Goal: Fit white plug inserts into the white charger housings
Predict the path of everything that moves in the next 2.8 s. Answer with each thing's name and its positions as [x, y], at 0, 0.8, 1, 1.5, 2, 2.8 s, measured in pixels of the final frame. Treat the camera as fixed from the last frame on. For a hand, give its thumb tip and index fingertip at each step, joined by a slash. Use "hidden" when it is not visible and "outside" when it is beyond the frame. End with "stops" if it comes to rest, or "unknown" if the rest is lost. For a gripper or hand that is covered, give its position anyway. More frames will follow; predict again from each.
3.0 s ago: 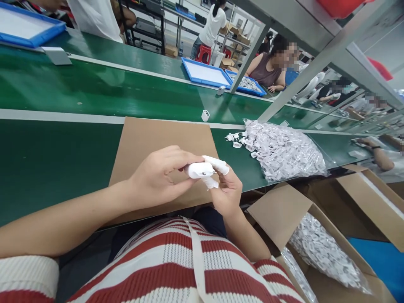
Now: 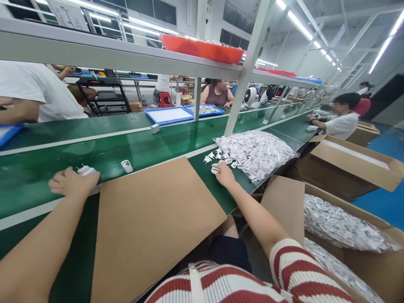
white charger housing: [127, 166] [153, 177] [173, 201] [177, 204] stops
white plug insert: [215, 170] [202, 184] [199, 191] [185, 198] [183, 199] [177, 201]
right hand: [214, 171]/[212, 166] [205, 185]/[202, 179] [197, 194]/[196, 186] [188, 200]/[179, 197] [190, 202]/[179, 202] [183, 204]/[176, 193]

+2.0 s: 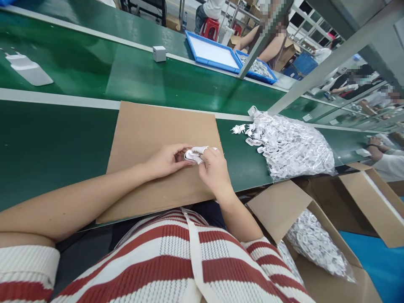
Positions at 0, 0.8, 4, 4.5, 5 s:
white charger housing: [189, 157] [192, 157] [39, 60] stops
white plug insert: [192, 154] [185, 153] [78, 58] stops
left hand: [194, 163]/[195, 150] [193, 162]/[188, 161] unknown
right hand: [204, 161]/[194, 157] [197, 160]/[194, 146] [263, 134]/[273, 133] [255, 135]/[258, 129] [236, 131]/[232, 124]

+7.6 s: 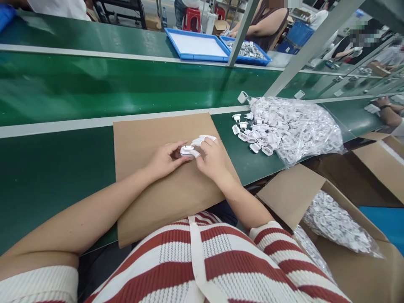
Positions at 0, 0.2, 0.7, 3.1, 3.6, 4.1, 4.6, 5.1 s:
white charger housing: [186, 151] [187, 153] [189, 155] outside stops
white plug insert: [187, 148] [188, 149] [188, 150] hidden hidden hidden [12, 85] [12, 85]
white charger housing: [242, 97] [242, 97] [242, 97] [242, 97] [242, 97] [190, 98] [167, 99] [186, 138]
white plug insert: hidden hidden hidden hidden hidden hidden [231, 127] [215, 149]
left hand: [191, 158]/[189, 144] [191, 158]/[189, 152] [190, 158]/[187, 151] unknown
right hand: [199, 154]/[192, 147] [200, 154]/[192, 148] [198, 155]/[191, 151] [231, 143]/[231, 139] [232, 143]/[231, 139] [231, 143]/[232, 138] [231, 133]/[230, 125] [212, 150]/[211, 147]

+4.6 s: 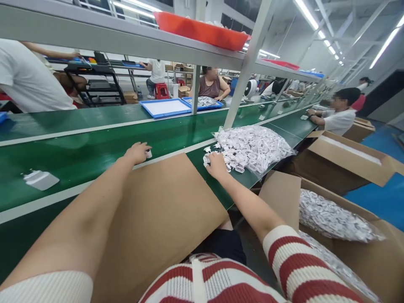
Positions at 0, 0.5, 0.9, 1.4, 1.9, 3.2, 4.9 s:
white charger housing: [148, 154] [169, 181] [177, 192] [175, 194] [173, 194] [125, 155] outside
white plug insert: [207, 160] [197, 185] [195, 193] [169, 195] [170, 194] [122, 152] outside
white plug insert: hidden hidden hidden hidden hidden [207, 157] [154, 185]
left hand: [153, 154]/[153, 147] [176, 182]/[172, 178] [182, 196]/[181, 188] [181, 197]/[180, 186] [180, 197]/[180, 186] [134, 149]/[120, 159] [139, 230]/[142, 217]
right hand: [209, 165]/[206, 158] [193, 185]/[193, 182] [199, 194]/[191, 189] [186, 189]/[178, 182] [187, 193]/[175, 190] [211, 161]/[207, 156] [159, 189]/[151, 188]

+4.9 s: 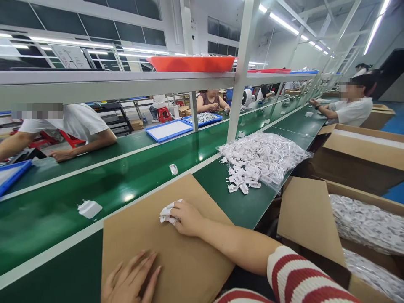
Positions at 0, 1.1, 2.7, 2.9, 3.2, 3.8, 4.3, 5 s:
white charger housing: [174, 169] [174, 169] [174, 169] [174, 169] [174, 169] [104, 213] [173, 214] [175, 207]
white plug insert: [166, 215] [167, 219] [157, 246] [155, 251] [164, 233] [169, 223] [177, 208] [189, 191]
right hand: [171, 219]/[163, 219] [171, 223]/[160, 219] [162, 239]/[163, 236] [167, 237]/[168, 239] [174, 227]/[165, 229] [175, 224]/[169, 217] [179, 207]/[178, 198] [189, 190]/[189, 187]

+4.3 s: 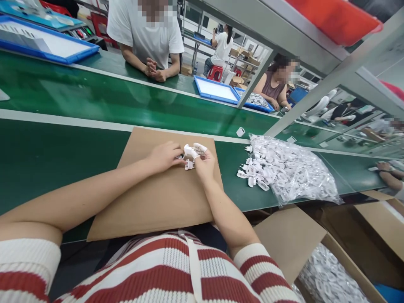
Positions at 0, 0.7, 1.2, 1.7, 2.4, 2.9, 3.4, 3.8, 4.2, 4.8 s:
white charger housing: [180, 156] [189, 149] [183, 148] [183, 149] [190, 148] [160, 124] [148, 114] stops
white plug insert: [189, 151] [205, 146] [198, 151] [187, 149] [187, 148] [163, 125] [146, 108] stops
white charger housing: [241, 132] [241, 132] [241, 132] [241, 132] [241, 132] [241, 132] [241, 132] [196, 119] [182, 143] [189, 151]
white plug insert: [189, 165] [189, 165] [189, 165] hidden hidden [199, 153] [197, 152] [183, 160] [189, 160] [199, 149]
left hand: [186, 159]/[182, 155] [188, 156]/[189, 150] [189, 155]/[187, 149] [190, 156]/[189, 148] [187, 156]/[184, 154] unknown
right hand: [192, 151]/[194, 145] [206, 145]/[206, 144] [200, 155]/[200, 147] [195, 154]/[188, 146] [194, 155]/[186, 148] [191, 153]/[194, 148] [193, 144]/[196, 139] [176, 165]/[179, 155] [187, 161]/[193, 149] [196, 149]/[199, 144]

